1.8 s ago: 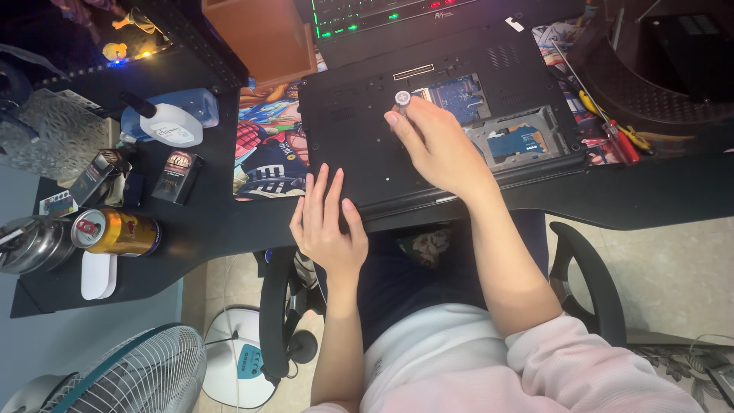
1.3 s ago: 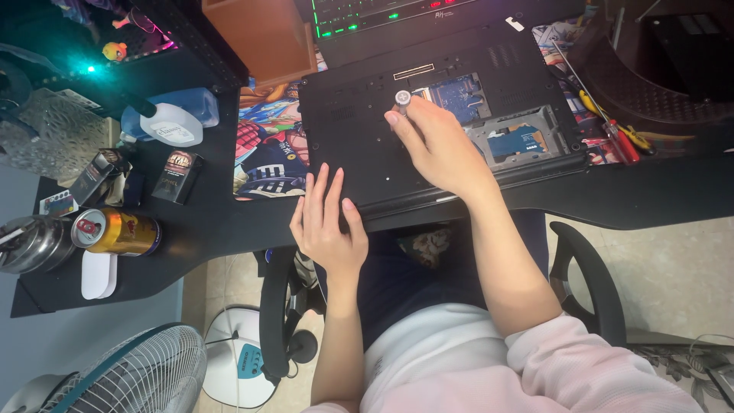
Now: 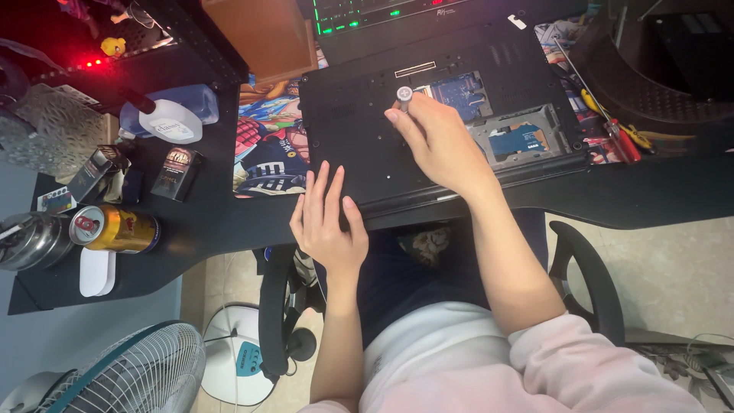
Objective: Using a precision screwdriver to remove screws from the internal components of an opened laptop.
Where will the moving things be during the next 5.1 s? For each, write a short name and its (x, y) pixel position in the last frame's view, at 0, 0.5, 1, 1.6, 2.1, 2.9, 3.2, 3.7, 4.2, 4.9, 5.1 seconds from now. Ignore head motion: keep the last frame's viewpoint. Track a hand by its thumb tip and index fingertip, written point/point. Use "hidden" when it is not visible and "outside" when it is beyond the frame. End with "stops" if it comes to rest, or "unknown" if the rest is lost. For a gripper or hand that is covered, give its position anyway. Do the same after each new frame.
silver precision screwdriver: (403, 100) (403, 89) (397, 99) (397, 98) (397, 99) (397, 98) (397, 98) (396, 99) (396, 100) (422, 85) (428, 86)
right hand: (392, 113)/(391, 121) (374, 103)/(385, 116) (379, 116)/(378, 120) (379, 115)/(379, 121) (379, 116)/(379, 121) (379, 115)/(379, 121) (378, 115)/(377, 119) (378, 116)/(377, 120) (377, 115)/(376, 120) (392, 98)/(403, 109) (395, 96)/(408, 113)

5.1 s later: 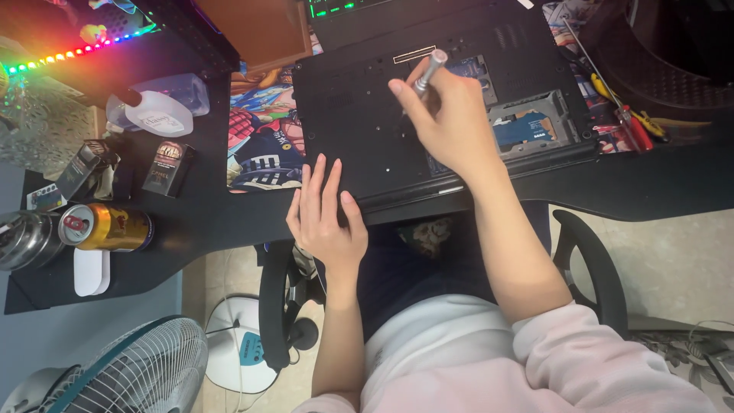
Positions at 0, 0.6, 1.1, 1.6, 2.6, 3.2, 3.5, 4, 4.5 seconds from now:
silver precision screwdriver: (429, 73) (428, 73) (400, 97) stops
left hand: (340, 191)/(338, 164) (340, 192)/(339, 164) (366, 179)/(353, 143) (371, 146)/(413, 150) (419, 202)/(414, 169) stops
right hand: (394, 85)/(407, 103) (400, 85)/(411, 102) (382, 110)/(399, 120) (396, 116)/(391, 119) (385, 111)/(389, 120) stops

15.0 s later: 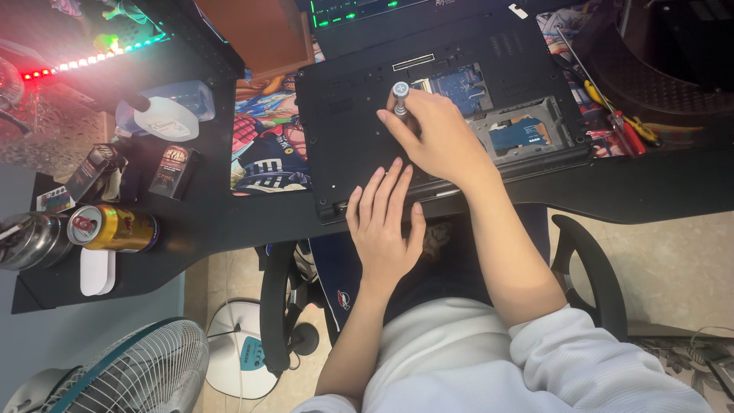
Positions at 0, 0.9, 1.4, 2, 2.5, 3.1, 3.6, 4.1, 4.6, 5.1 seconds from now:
silver precision screwdriver: (400, 100) (400, 100) (400, 100) (400, 100) (400, 100) (401, 101) (401, 100) (410, 89) (426, 80) (410, 91)
right hand: (384, 115)/(386, 122) (385, 114)/(386, 122) (384, 116)/(387, 124) (386, 115)/(388, 122) (385, 116)/(387, 122) (386, 115)/(387, 122) (385, 117)/(387, 123) (388, 102)/(393, 114) (396, 93)/(403, 104) (386, 108)/(396, 121)

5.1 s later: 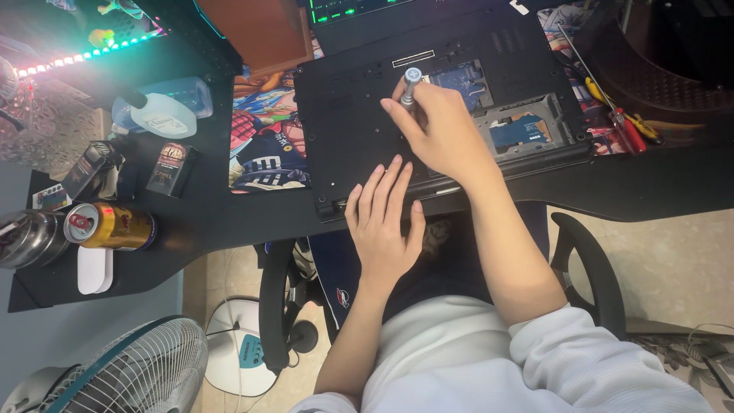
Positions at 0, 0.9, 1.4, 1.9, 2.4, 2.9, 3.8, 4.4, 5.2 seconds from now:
silver precision screwdriver: (409, 88) (407, 89) (408, 89) (406, 90) (398, 99) (393, 108) (397, 104) (396, 95) (396, 98)
left hand: (414, 201)/(409, 167) (414, 201)/(409, 167) (414, 202)/(410, 168) (418, 204)/(412, 170) (358, 113)/(369, 85) (403, 120)/(411, 92) (329, 46)/(341, 41) (331, 48)/(342, 47) (331, 51)/(342, 49)
right hand: (385, 105)/(395, 118) (384, 105)/(395, 119) (384, 105)/(394, 117) (388, 105)/(390, 115) (383, 113)/(391, 120) (379, 140)/(413, 142) (379, 126)/(394, 129) (380, 117)/(396, 121) (380, 119)/(394, 123)

